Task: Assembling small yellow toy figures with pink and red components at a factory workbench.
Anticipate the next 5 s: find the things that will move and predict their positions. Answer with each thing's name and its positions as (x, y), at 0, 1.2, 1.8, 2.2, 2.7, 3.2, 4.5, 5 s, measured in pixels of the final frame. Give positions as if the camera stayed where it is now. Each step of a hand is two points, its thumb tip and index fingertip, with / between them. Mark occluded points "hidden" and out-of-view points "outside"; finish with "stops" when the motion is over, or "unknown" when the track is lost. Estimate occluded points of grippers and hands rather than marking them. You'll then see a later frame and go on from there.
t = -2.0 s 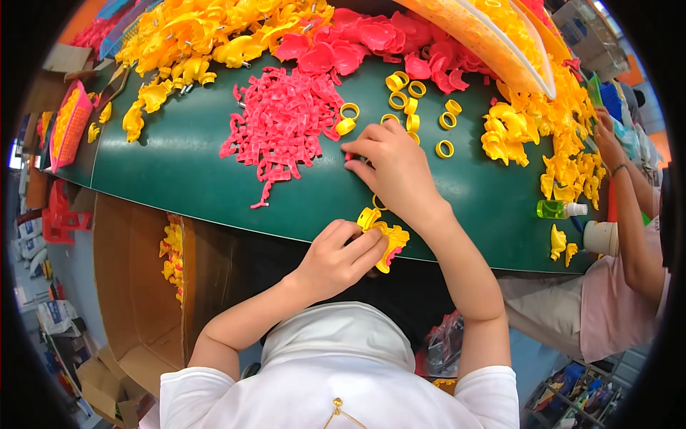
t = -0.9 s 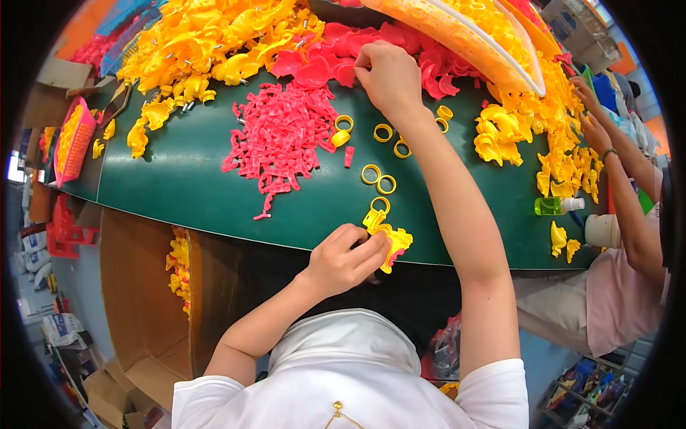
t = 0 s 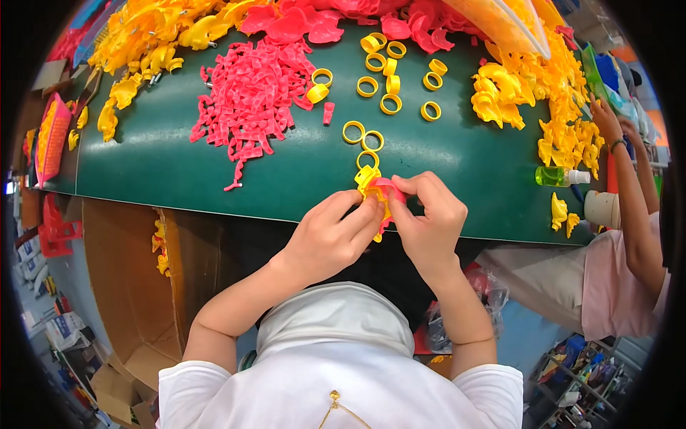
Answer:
yellow toy shell half with pink spine: (374, 195) (374, 194) (393, 240) (388, 215) (377, 213) (356, 205) (284, 211) (342, 226)
pink curved toy plate: (387, 192) (387, 192) (368, 228) (365, 223) (388, 235) (350, 225) (260, 210) (321, 222)
yellow toy shell half: (489, 103) (489, 103) (495, 101) (464, 164) (432, 182) (435, 171) (427, 153) (427, 153)
left hand: (363, 230)/(380, 206) (364, 224)/(379, 209) (359, 213)/(399, 207) (350, 207)/(381, 180) (380, 246)/(378, 169) (342, 223)/(357, 168) (241, 184)/(286, 184) (299, 187)/(349, 207)
right hand: (395, 190)/(400, 183) (401, 205)/(398, 182) (486, 128)/(490, 110) (465, 147)/(451, 139) (420, 207)/(437, 164) (425, 190)/(439, 153) (213, 79)/(228, 71) (356, 210)/(348, 197)

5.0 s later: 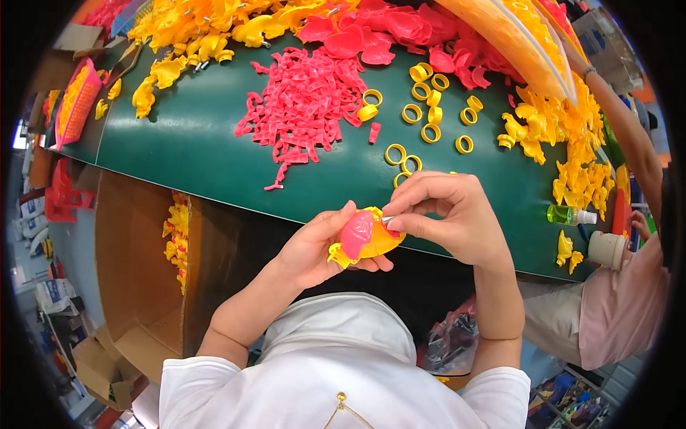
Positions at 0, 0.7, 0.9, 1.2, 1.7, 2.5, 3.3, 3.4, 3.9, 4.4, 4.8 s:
yellow toy shell half with pink spine: (375, 240) (397, 273) (401, 281) (403, 238) (406, 233) (409, 244) (414, 249) (413, 247) (413, 239) (405, 245) (398, 242)
pink curved toy plate: (356, 234) (378, 265) (381, 270) (391, 256) (409, 258) (412, 270) (416, 274) (417, 272) (421, 262) (425, 252) (428, 244)
yellow toy shell half: (453, 174) (453, 174) (453, 174) (453, 174) (447, 238) (446, 248) (451, 253) (448, 250) (444, 231) (426, 233) (419, 230)
small metal pin: (387, 220) (409, 244) (415, 247) (390, 222) (407, 238) (411, 254) (417, 259) (419, 257) (449, 241) (437, 245) (416, 242)
left hand: (340, 199)/(383, 223) (378, 230)/(408, 255) (383, 237)/(417, 255) (382, 233)/(410, 208) (405, 256)/(411, 190) (404, 273)/(419, 206) (411, 276)/(423, 207) (411, 276)/(425, 208) (424, 268)/(413, 195) (407, 262)/(402, 221) (404, 256)/(409, 222)
right hand: (395, 228)/(390, 214) (412, 249)/(416, 229) (422, 248)/(421, 212) (447, 213)/(473, 183) (416, 256)/(434, 210) (411, 273)/(431, 219) (411, 278)/(436, 224) (413, 275)/(434, 223) (441, 248)/(429, 219) (414, 262)/(423, 225) (414, 259)/(421, 230)

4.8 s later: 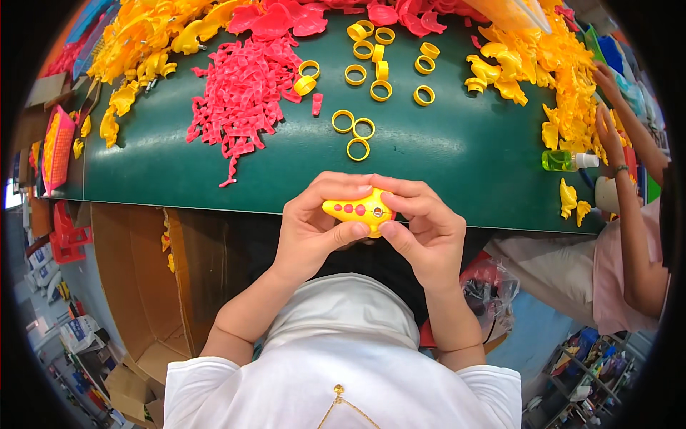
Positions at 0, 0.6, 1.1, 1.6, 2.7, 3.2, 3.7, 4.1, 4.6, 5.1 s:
yellow toy shell half with pink spine: (357, 216) (346, 204) (333, 203) (387, 144) (336, 175) (158, 245) hidden hidden hidden hidden
pink curved toy plate: (392, 213) (369, 201) (359, 198) hidden hidden hidden hidden hidden hidden hidden
yellow toy shell half: (362, 199) (353, 180) (339, 179) (388, 130) (333, 167) (156, 240) hidden hidden hidden hidden
small metal pin: (378, 212) (343, 175) (329, 181) (428, 135) (355, 163) hidden hidden hidden hidden hidden
yellow toy shell half: hidden hidden hidden hidden hidden hidden (130, 96) (148, 101) (334, 174) (333, 179)
small metal pin: hidden hidden hidden hidden hidden hidden hidden hidden (399, 200) (363, 179)
left hand: (368, 230)/(366, 192) (329, 204)/(336, 175) (326, 222)/(316, 172) (343, 179)/(333, 152) (319, 170)/(322, 156) (148, 238)/(147, 239) (125, 119)/(128, 109) (159, 112)/(142, 115) (348, 247)/(328, 183) (342, 189)/(328, 157)
right hand: (379, 232)/(380, 199) (352, 238)/(363, 157) (348, 233)/(357, 167) (373, 173)/(391, 117) (338, 187)/(333, 147) (322, 221)/(312, 187) (169, 88)/(167, 82) (185, 67)/(192, 58) (399, 207)/(394, 195) (367, 187)/(364, 179)

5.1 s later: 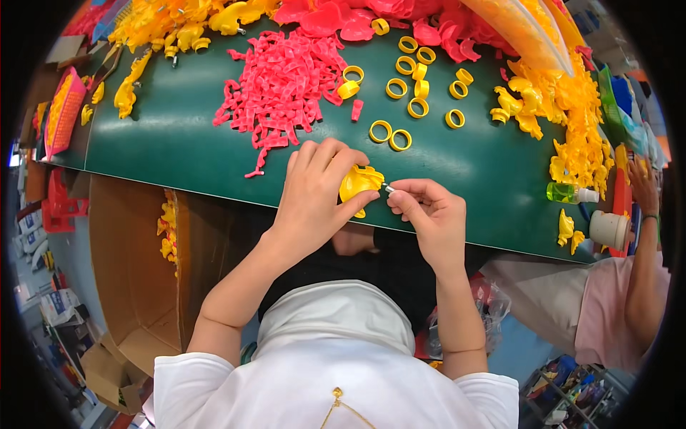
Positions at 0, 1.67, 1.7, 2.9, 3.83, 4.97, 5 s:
yellow toy shell half: (360, 184) (343, 199) (343, 200) (380, 187) (383, 191) (391, 194) (390, 193)
small metal pin: (388, 189) (383, 203) (384, 205) (409, 177) (405, 174) (399, 169) (398, 169)
small pink plastic insert: (357, 109) (357, 109) (357, 109) (359, 105) (428, 200) hidden hidden
left hand: (368, 196)/(360, 163) (364, 206)/(367, 178) (365, 208)/(368, 180) outside (371, 224)/(378, 203) (382, 218)/(389, 208) (382, 218)/(389, 208)
right hand: (394, 197)/(390, 189) (388, 207)/(386, 199) (388, 209)/(386, 200) (358, 110)/(369, 99) (433, 209)/(434, 196) (400, 235)/(398, 226) (399, 237)/(397, 228)

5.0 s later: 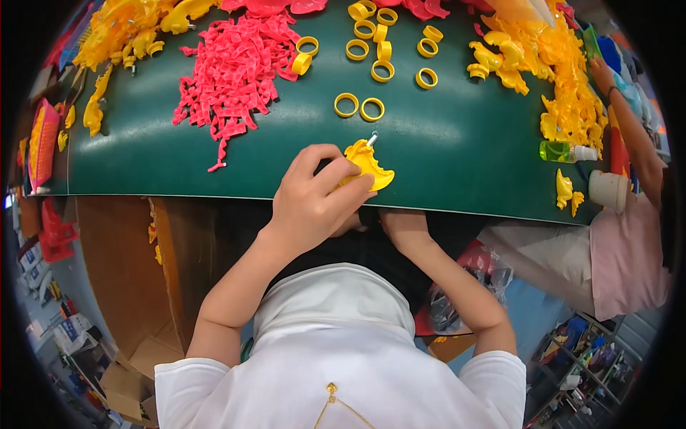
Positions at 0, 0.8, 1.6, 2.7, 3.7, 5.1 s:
yellow toy shell half: (367, 166) (369, 165) (370, 165) (359, 160) (341, 164) (353, 155)
small metal pin: (372, 139) (373, 138) (374, 138) (368, 136) (371, 162) (382, 180)
small pink plastic insert: hidden (374, 220) (429, 168) (382, 157) (354, 179) (356, 179)
yellow toy shell half: (485, 60) (485, 60) (485, 60) (485, 60) (467, 84) (473, 62)
left hand: (360, 193)/(365, 182) (366, 191)/(366, 180) (364, 193)/(366, 181) (356, 191)/(367, 180) (331, 186)/(338, 173) (340, 200)/(348, 171)
right hand: (389, 212)/(385, 203) (380, 230)/(383, 229) (428, 174)/(413, 149) (397, 170)/(392, 160) (458, 94)/(466, 75) (373, 50)/(366, 35)

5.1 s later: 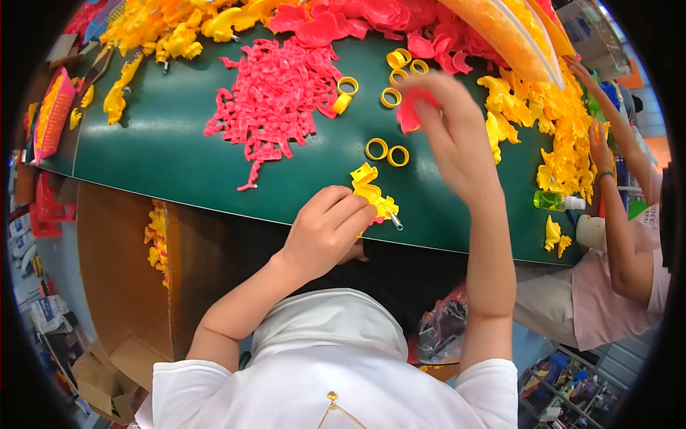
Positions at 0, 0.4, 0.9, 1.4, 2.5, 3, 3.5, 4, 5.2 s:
yellow toy shell half: (372, 195) (378, 198) (376, 197) (379, 196) (404, 207) (395, 218) (384, 214) (398, 238) (460, 199)
small metal pin: (396, 221) (398, 224) (401, 227) (404, 230) (384, 180) (395, 225) (400, 220) (427, 235) (491, 206)
small pink plastic insert: (378, 220) (389, 226) (391, 227) (390, 227) (406, 188) (407, 205) (385, 201) (399, 228) hidden
pink curved toy plate: (413, 109) (395, 197) (392, 197) (392, 199) (388, 218) (395, 242) (405, 235) hidden hidden
yellow toy shell half: (498, 131) (498, 131) (498, 131) (498, 131) (491, 181) (438, 224) (423, 211) (423, 224) (470, 189)
yellow plastic ring: (398, 156) (398, 156) (398, 156) (398, 156) (398, 156) (398, 156) (398, 156) (398, 156) (420, 253)
left hand: (356, 235)/(370, 211) (365, 234)/(379, 216) (370, 236)/(381, 217) (369, 230)/(380, 216) (377, 204)/(392, 184) (400, 248)/(404, 180) (393, 240)/(381, 174) (387, 240)/(392, 216) (400, 218)/(409, 198)
right hand: (410, 106)/(406, 91) (405, 201)/(406, 191) (398, 203)/(407, 197) (401, 215)/(404, 197) (465, 197)/(489, 159) (397, 247)/(423, 198) (379, 248)/(397, 200) (395, 255)/(408, 216) (445, 214)/(476, 185)

